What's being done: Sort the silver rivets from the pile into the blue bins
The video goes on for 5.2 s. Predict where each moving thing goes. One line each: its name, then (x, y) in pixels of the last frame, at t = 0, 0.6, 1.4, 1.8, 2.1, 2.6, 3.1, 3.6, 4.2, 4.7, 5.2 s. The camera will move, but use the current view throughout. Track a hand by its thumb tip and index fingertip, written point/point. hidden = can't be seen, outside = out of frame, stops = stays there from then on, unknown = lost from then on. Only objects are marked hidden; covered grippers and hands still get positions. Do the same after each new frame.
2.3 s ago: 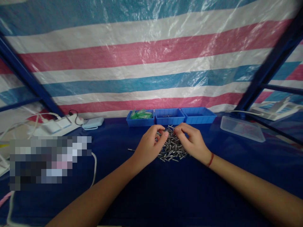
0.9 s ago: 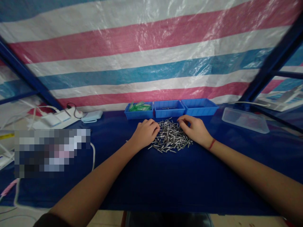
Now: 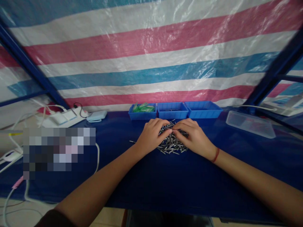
silver rivet: (172, 130) (173, 128) (173, 128) (173, 127) (174, 129) (174, 132) (178, 109) hidden hidden hidden hidden
left hand: (170, 130)/(170, 127) (170, 129)/(171, 128) (170, 130)/(172, 128) (170, 130)/(171, 129) (170, 130)/(172, 130) (172, 132)/(174, 137) (163, 130)/(164, 125) (155, 129)/(160, 127) (160, 129)/(160, 130) (163, 125)/(164, 127) (169, 127)/(170, 130)
right hand: (174, 131)/(172, 133) (174, 131)/(172, 136) (173, 132)/(172, 136) (175, 130)/(176, 128) (175, 132)/(176, 130) (176, 134)/(180, 137) (180, 110)/(180, 112) (179, 119)/(179, 116) (178, 124)/(177, 120) (172, 129)/(172, 127) (171, 129)/(172, 128)

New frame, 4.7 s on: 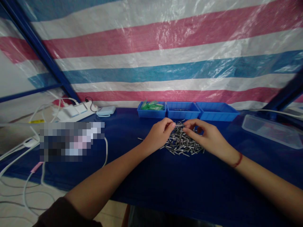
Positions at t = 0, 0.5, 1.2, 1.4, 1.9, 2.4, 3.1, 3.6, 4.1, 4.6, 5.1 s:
silver rivet: (178, 125) (183, 126) (185, 127) (184, 127) (184, 126) (190, 109) hidden hidden hidden hidden hidden
left hand: (175, 124)/(175, 127) (181, 127)/(182, 130) (187, 134)/(184, 134) (184, 132)/(182, 131) (181, 127)/(181, 122) (168, 128)/(172, 128) (174, 138)/(174, 139) (177, 139)/(175, 140) (173, 135)/(171, 137) (181, 128)/(183, 131) (184, 132)/(185, 132)
right hand: (184, 129)/(184, 127) (185, 129)/(185, 128) (185, 130)/(183, 128) (186, 130)/(182, 127) (185, 130)/(182, 134) (191, 107)/(191, 111) (191, 125)/(189, 121) (190, 128)/(186, 124) (188, 128)/(185, 125) (185, 131)/(184, 132) (187, 130)/(185, 130)

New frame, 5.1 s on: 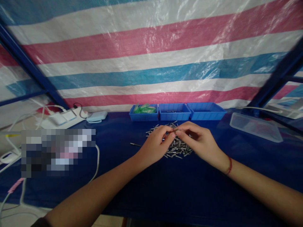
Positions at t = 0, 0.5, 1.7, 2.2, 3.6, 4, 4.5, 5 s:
silver rivet: hidden hidden hidden hidden (174, 132) (175, 130) (180, 107) hidden
left hand: (175, 134)/(175, 135) (172, 132)/(171, 131) (171, 145)/(170, 145) (167, 142)/(167, 144) (177, 136)/(176, 139) (173, 133)/(173, 132) (163, 136)/(166, 137) (164, 147)/(163, 148)
right hand: (177, 133)/(175, 133) (176, 133)/(174, 134) (182, 128)/(179, 126) (179, 132)/(176, 130) (178, 134)/(176, 133) (177, 134)/(174, 134) (182, 110)/(181, 112) (183, 127)/(181, 127)

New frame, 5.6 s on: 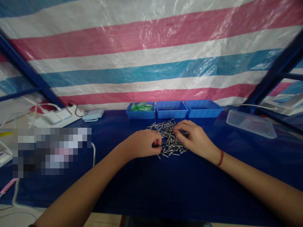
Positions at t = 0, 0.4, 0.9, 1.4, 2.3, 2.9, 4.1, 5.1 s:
left hand: (158, 147)/(158, 147) (157, 143)/(158, 145) (163, 142)/(160, 143) (166, 144)/(163, 144) (158, 138)/(158, 138) (171, 134)/(168, 134) (170, 132)/(169, 132) (168, 140)/(172, 139)
right hand: (177, 131)/(174, 134) (176, 132)/(173, 135) (175, 133)/(173, 136) (175, 134)/(172, 137) (173, 135)/(171, 138) (173, 130)/(173, 132) (173, 131)/(171, 132) (186, 116)/(184, 118)

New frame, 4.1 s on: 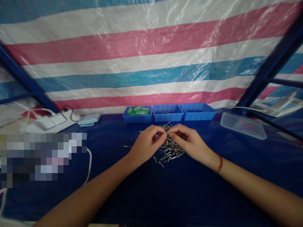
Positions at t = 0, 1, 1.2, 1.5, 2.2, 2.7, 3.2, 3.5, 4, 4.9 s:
left hand: (166, 136)/(165, 136) (165, 143)/(169, 143) (167, 144)/(170, 143) (178, 157)/(179, 154) (179, 154)/(179, 154) (172, 144)/(173, 147) (170, 140)/(172, 141) (173, 142)/(173, 144) (169, 138)/(168, 142) (158, 140)/(161, 142)
right hand: (169, 135)/(167, 136) (181, 119)/(179, 121) (184, 125)/(183, 128) (182, 128)/(180, 132) (181, 131)/(180, 134) (177, 138)/(174, 140) (174, 139)/(171, 135) (175, 139)/(171, 138) (174, 139)/(170, 141) (179, 124)/(178, 127)

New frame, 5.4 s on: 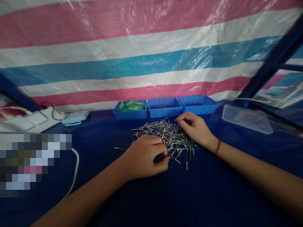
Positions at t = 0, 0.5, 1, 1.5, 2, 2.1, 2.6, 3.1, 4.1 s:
silver rivet: hidden hidden hidden hidden hidden (172, 146) (164, 135) (164, 134) hidden
left hand: (167, 158)/(164, 160) (172, 160)/(173, 159) (169, 154)/(172, 156) (171, 160)/(168, 157) (172, 155)/(172, 155) (170, 147)/(171, 148) (164, 140)/(163, 136) (164, 139)/(164, 139) (146, 127)/(150, 126)
right hand: (179, 120)/(176, 124) (178, 121)/(176, 124) (178, 121)/(176, 124) (178, 121)/(175, 124) (177, 120)/(176, 124) (176, 122)/(175, 127) (167, 134)/(164, 136) (167, 136)/(165, 134) (177, 111)/(176, 112)

